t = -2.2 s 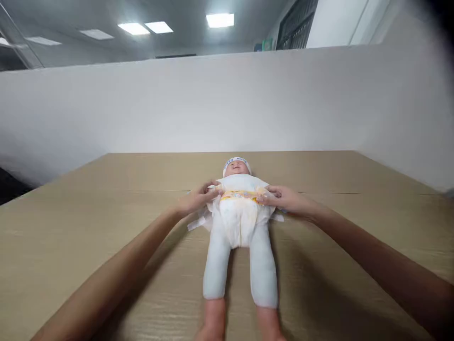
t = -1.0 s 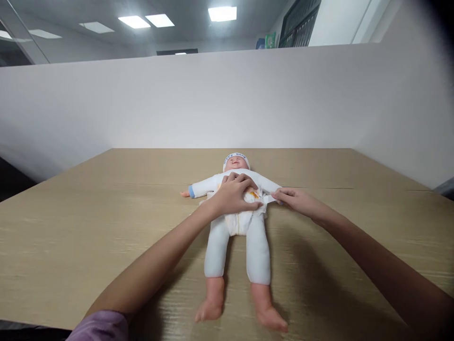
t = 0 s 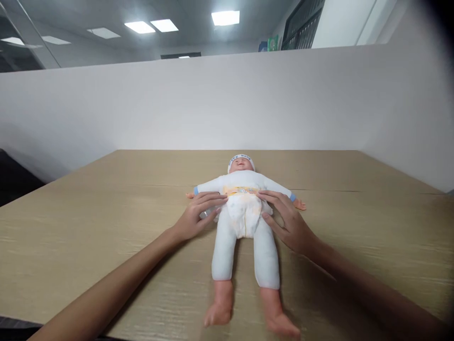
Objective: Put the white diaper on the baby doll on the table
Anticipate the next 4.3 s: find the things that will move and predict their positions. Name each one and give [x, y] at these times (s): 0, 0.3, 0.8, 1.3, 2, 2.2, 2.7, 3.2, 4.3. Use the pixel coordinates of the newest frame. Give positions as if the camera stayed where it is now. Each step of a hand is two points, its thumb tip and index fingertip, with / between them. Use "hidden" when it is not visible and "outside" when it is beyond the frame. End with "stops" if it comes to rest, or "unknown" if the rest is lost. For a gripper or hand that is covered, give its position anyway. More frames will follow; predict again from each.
left hand: [220, 210]/[229, 203] [209, 209]/[204, 207] [209, 193]/[197, 204] [231, 186]/[228, 188] [237, 246]/[230, 248] [243, 239]/[228, 238] [239, 233]/[236, 233] [239, 234]/[235, 234] unknown
right hand: [264, 213]/[257, 197] [231, 195]/[240, 199] [227, 197]/[240, 198] [233, 190]/[245, 196] [261, 249]/[261, 246] [256, 239]/[262, 242] [255, 244]/[252, 236] [251, 244]/[254, 237] [260, 226]/[262, 232]

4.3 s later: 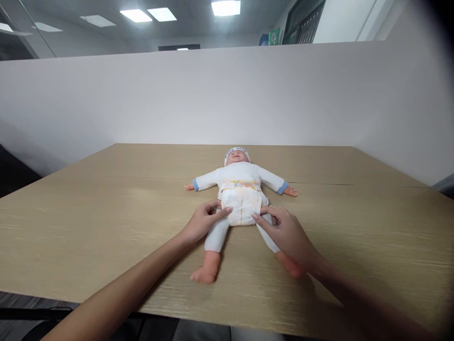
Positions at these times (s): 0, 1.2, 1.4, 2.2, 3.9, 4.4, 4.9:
baby doll in white clothes: [240, 179] [265, 209] outside outside outside outside outside
white diaper: [241, 203] [285, 237] [285, 237] [285, 237] outside outside [257, 319]
right hand: [255, 214]/[257, 220] [285, 203]/[280, 191] [330, 291]/[312, 256] outside outside unknown

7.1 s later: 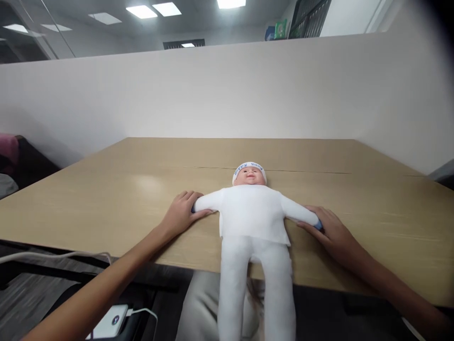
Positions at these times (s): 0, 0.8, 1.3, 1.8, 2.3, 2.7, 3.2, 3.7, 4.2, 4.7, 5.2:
baby doll in white clothes: [253, 223] [247, 160] [248, 161] [248, 161] [248, 161] [248, 161] [248, 161] [248, 161] [248, 161] [249, 161] [252, 150]
white diaper: [255, 303] [255, 303] [255, 303] [255, 303] [268, 338] outside [265, 301] [253, 295] [246, 269] [248, 268] [251, 242]
left hand: [211, 211]/[204, 201] [215, 165]/[212, 158] [205, 169]/[201, 162] [226, 248]/[221, 234] [274, 327]/[259, 326] unknown
right hand: [301, 222]/[300, 213] [281, 169]/[281, 161] [280, 167]/[285, 163] [308, 263]/[317, 233] [278, 325]/[273, 316] outside outside/[284, 332] [253, 277]/[246, 248] [244, 269]/[239, 237] [247, 272]/[240, 237] [238, 216]/[233, 198]

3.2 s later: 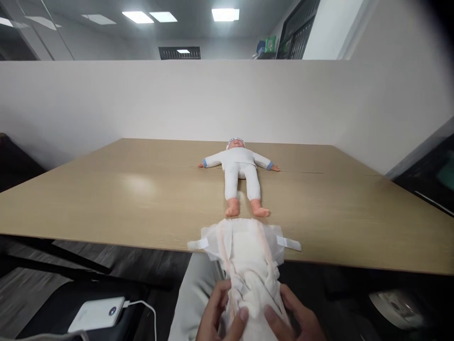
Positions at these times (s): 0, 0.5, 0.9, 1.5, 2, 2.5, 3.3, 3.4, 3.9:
baby doll in white clothes: [240, 162] [240, 162] [240, 162] [240, 161] [242, 151] [240, 144] [236, 159] stops
white diaper: [250, 270] [241, 270] [235, 249] [237, 255] [242, 236] [240, 193] [237, 188] stops
left hand: [244, 305]/[240, 289] [246, 309]/[226, 278] [213, 217]/[225, 204] [244, 205]/[256, 203] [250, 156]/[255, 146] [246, 146]/[251, 139] [220, 192]/[228, 180] [217, 198]/[227, 186] [213, 192]/[229, 189]
right hand: [266, 302]/[264, 295] [241, 253]/[235, 230] [234, 249]/[230, 224] [236, 252]/[230, 224] [229, 208]/[225, 193] [231, 166]/[231, 164] [265, 188]/[254, 185] [266, 190]/[255, 189] [265, 190]/[255, 191]

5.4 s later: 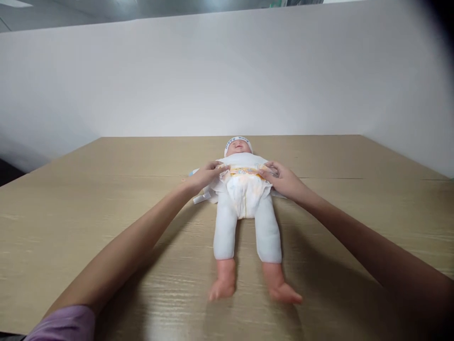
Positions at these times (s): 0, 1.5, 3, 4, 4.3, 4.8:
white diaper: [245, 191] [247, 199] [241, 201] [245, 194] stops
left hand: [231, 167]/[225, 172] [255, 184]/[257, 169] [229, 165]/[227, 174] [244, 217]/[229, 219] [242, 216]/[234, 218] [241, 214]/[229, 207]
right hand: [260, 172]/[263, 173] [261, 192]/[254, 175] [228, 173]/[237, 181] [253, 220]/[261, 225] [253, 224]/[251, 221] [253, 214]/[262, 206]

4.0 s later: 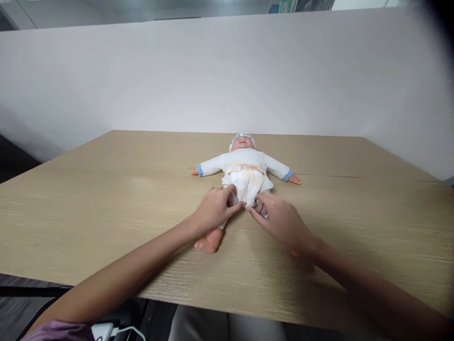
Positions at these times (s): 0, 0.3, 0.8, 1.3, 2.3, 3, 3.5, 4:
baby doll in white clothes: [245, 163] [245, 163] [245, 163] [245, 163] [245, 163] [296, 279] outside outside
white diaper: [247, 185] [246, 185] [245, 185] [246, 187] outside stops
left hand: [245, 203]/[232, 204] [243, 202]/[236, 204] [243, 200]/[232, 194] [241, 194]/[238, 197] [217, 184]/[214, 176] [226, 308]/[208, 279] unknown
right hand: [252, 206]/[260, 211] [253, 210]/[251, 207] [253, 201]/[262, 195] [256, 200]/[259, 203] [282, 180]/[281, 178] [331, 241]/[314, 221] outside outside

